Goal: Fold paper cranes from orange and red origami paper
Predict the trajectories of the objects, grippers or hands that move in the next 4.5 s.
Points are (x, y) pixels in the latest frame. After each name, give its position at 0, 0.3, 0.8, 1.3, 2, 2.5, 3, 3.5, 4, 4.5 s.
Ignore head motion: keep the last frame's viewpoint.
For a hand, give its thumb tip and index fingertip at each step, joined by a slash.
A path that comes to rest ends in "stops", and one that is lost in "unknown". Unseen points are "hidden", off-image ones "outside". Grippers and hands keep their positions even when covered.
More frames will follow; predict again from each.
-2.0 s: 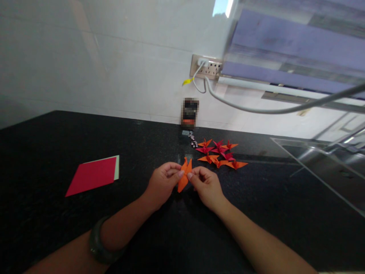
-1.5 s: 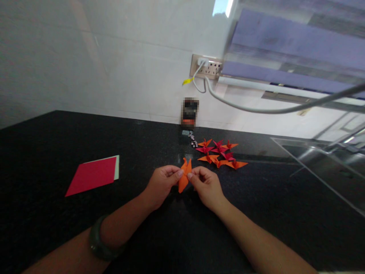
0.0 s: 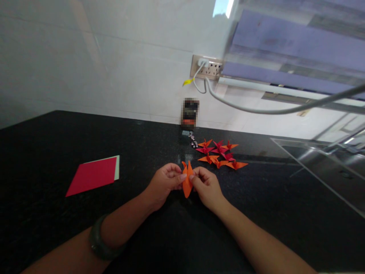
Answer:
orange origami paper crane: (188, 179) (188, 179) (188, 178) (187, 180) (184, 189) (186, 187) (184, 190) (183, 190) (187, 184) (188, 191)
left hand: (187, 175)/(182, 173) (188, 175)/(181, 174) (188, 175)/(185, 175) (188, 175)/(185, 171) (191, 180)/(190, 185) (187, 176)/(191, 184) (190, 178)/(182, 186) (191, 176)/(183, 188) (191, 178)/(188, 183) (191, 183)/(188, 188)
right hand: (190, 176)/(192, 181) (190, 176)/(191, 181) (191, 176)/(192, 181) (190, 177)/(191, 182) (185, 183)/(188, 187) (188, 181)/(189, 184) (186, 182)/(189, 187) (186, 183)/(193, 189) (189, 179)/(193, 184) (184, 181)/(191, 180)

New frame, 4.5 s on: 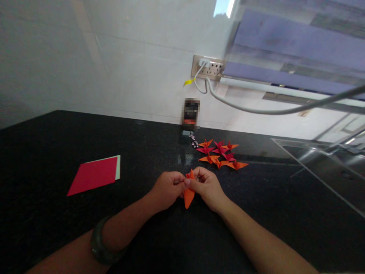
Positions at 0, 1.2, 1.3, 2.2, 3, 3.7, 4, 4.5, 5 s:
orange origami paper crane: (189, 191) (191, 193) (191, 194) (188, 178) (182, 179) (190, 178) (189, 181) (189, 178) (187, 176)
right hand: (185, 181)/(192, 180) (189, 174)/(194, 181) (189, 173)/(197, 184) (186, 181)/(194, 189) (182, 186)/(192, 194) (195, 168)/(198, 178) (193, 168)/(197, 174) (189, 174)/(192, 177) (187, 183)/(182, 180)

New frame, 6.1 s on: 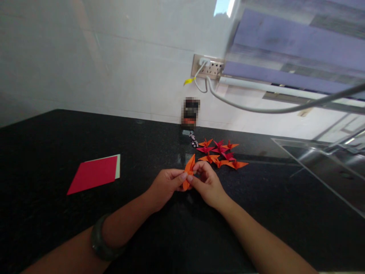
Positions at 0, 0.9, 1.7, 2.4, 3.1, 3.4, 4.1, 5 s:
orange origami paper crane: (189, 172) (189, 175) (192, 176) (188, 174) (188, 184) (190, 183) (188, 182) (186, 179)
left hand: (190, 175)/(194, 180) (191, 179)/(190, 185) (191, 178)/(188, 189) (191, 177)/(188, 174) (189, 178)/(187, 174) (191, 174)/(191, 181) (190, 183)/(194, 184) (191, 182)/(188, 193)
right hand: (187, 177)/(193, 172) (188, 175)/(193, 180) (187, 189)/(185, 174) (188, 174)/(189, 175) (191, 179)/(189, 180) (194, 176)/(189, 179) (186, 175)/(187, 176) (188, 172)/(192, 181)

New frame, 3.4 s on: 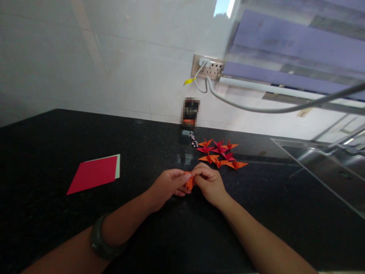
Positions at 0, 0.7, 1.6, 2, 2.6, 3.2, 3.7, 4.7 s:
left hand: (191, 174)/(191, 181) (190, 182)/(194, 183) (191, 182)/(187, 192) (193, 186)/(187, 199) (190, 176)/(188, 184) (186, 169)/(184, 180) (185, 168)/(184, 181) (189, 174)/(185, 185)
right hand: (194, 176)/(189, 179) (186, 175)/(187, 176) (188, 172)/(192, 181) (187, 177)/(195, 190) (189, 171)/(193, 184) (182, 186)/(189, 197) (183, 183)/(187, 196) (181, 187)/(186, 194)

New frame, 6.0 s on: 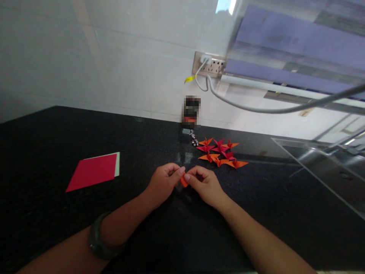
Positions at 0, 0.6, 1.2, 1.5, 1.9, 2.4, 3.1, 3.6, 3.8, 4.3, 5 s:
orange origami paper crane: (184, 180) (185, 170) (186, 170) (186, 171) (186, 171) (187, 171) (188, 169) stops
left hand: (185, 168)/(184, 177) (190, 175)/(187, 181) (188, 172)/(188, 179) (189, 173)/(188, 179) (189, 174)/(188, 180) (189, 174)/(188, 180) (188, 173)/(188, 175) (186, 171)/(188, 172) (187, 172)/(188, 172) (186, 170)/(187, 171) (188, 173)/(187, 175)
right hand: (184, 176)/(186, 181) (187, 172)/(189, 176) (187, 171)/(189, 177) (187, 171)/(189, 177) (188, 172)/(189, 179) (189, 173)/(190, 170) (190, 170)/(192, 177) (190, 171)/(192, 172) (190, 171)/(191, 171) (191, 171)/(191, 173) (188, 174)/(191, 175)

